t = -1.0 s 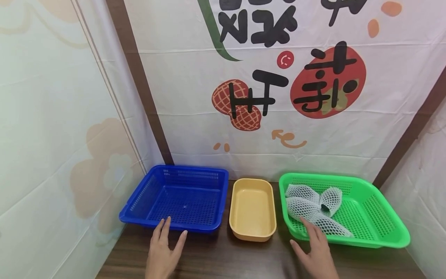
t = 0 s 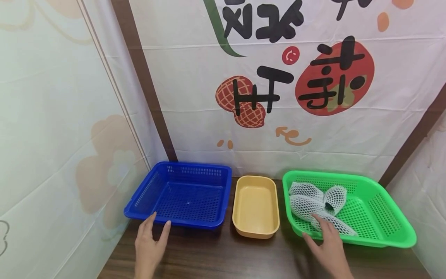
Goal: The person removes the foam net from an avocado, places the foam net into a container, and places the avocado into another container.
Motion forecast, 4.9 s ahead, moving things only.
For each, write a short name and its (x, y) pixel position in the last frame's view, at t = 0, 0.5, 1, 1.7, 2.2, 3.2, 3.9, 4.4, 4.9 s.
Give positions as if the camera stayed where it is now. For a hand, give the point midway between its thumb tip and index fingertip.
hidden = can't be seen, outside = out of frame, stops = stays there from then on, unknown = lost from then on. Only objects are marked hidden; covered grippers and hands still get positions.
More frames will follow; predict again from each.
left hand: (154, 217) (144, 218) (136, 219) (126, 217) (122, 218) (120, 216) stops
right hand: (298, 223) (300, 222) (300, 224) (299, 227) (302, 224) (318, 218) (325, 217) stops

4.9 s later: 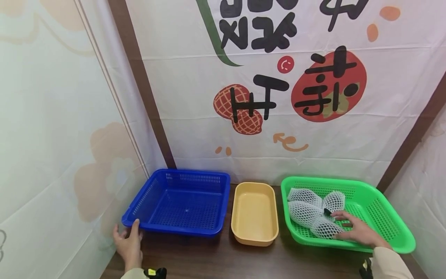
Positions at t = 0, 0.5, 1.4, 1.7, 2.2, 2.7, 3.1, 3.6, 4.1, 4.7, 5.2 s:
dark green avocado: (325, 229) (325, 229) (325, 229) (325, 229) (325, 229) (325, 229) (321, 226) (320, 226) (324, 224) (328, 223) (331, 222)
right hand: (323, 225) (323, 227) (322, 229) (322, 230) (319, 229) (317, 228) (315, 227) (312, 226) (315, 224) (320, 221) (322, 218)

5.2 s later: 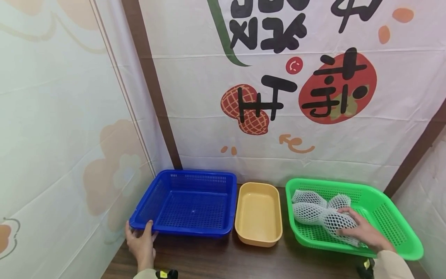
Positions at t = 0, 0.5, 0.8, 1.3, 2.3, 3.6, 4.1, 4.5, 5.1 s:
dark green avocado: (339, 225) (339, 220) (338, 221) (336, 223) (332, 227) (320, 229) (318, 231) (314, 232) (306, 236)
white foam net: (339, 226) (339, 221) (338, 222) (336, 223) (332, 227) (319, 229) (318, 231) (313, 232) (305, 236)
left hand: (130, 220) (129, 220) (130, 220) (130, 218) (124, 215) (150, 205) (163, 203) (171, 206) (181, 210)
right hand: (328, 220) (327, 218) (328, 219) (325, 220) (321, 223) (309, 227) (307, 230) (303, 231) (296, 236)

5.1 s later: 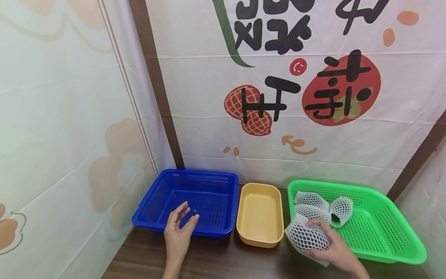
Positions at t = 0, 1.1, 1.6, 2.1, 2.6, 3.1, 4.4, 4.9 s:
dark green avocado: (308, 237) (300, 240) (293, 242) (286, 248) (283, 250) (279, 252) (265, 263) (264, 264)
white foam net: (307, 237) (299, 240) (292, 242) (286, 247) (282, 249) (278, 251) (264, 261) (263, 262)
left hand: (184, 209) (197, 214) (208, 221) (214, 229) (217, 233) (222, 237) (236, 255) (237, 259)
right hand: (298, 237) (290, 240) (282, 242) (277, 248) (274, 251) (270, 252) (256, 261) (254, 262)

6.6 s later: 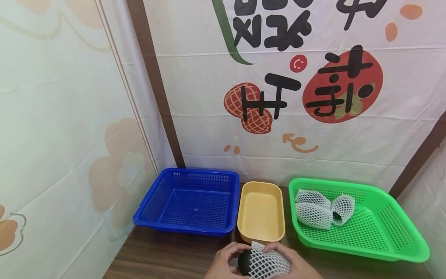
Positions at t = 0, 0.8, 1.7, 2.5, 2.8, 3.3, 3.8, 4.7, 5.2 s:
dark green avocado: (258, 263) (250, 262) (242, 258) (225, 241) (217, 231) (206, 220) (207, 216) (210, 211) (212, 213)
white foam net: (267, 263) (267, 261) (272, 260) (274, 242) (275, 238) (273, 230) (269, 226) (264, 223) (260, 224)
left hand: (242, 261) (238, 259) (231, 253) (211, 238) (204, 228) (198, 218) (199, 215) (202, 214) (205, 214)
right hand: (258, 261) (260, 254) (274, 252) (281, 234) (280, 231) (272, 226) (266, 224) (260, 219) (254, 221)

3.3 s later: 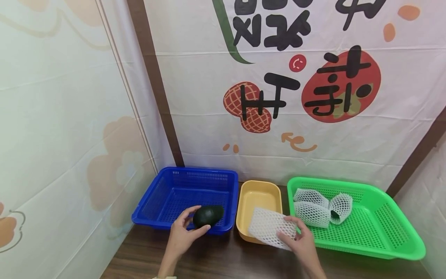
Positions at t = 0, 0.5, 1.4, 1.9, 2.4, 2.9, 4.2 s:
dark green avocado: (208, 216) (208, 212) (211, 208) (213, 210) (214, 208) (208, 212) (208, 212)
white foam net: (272, 229) (267, 225) (263, 222) stops
left hand: (197, 216) (198, 214) (201, 212) (204, 213) (205, 213) (201, 215) (181, 209)
right hand: (271, 225) (265, 223) (258, 218) (252, 220) (261, 214) (287, 207) (304, 206)

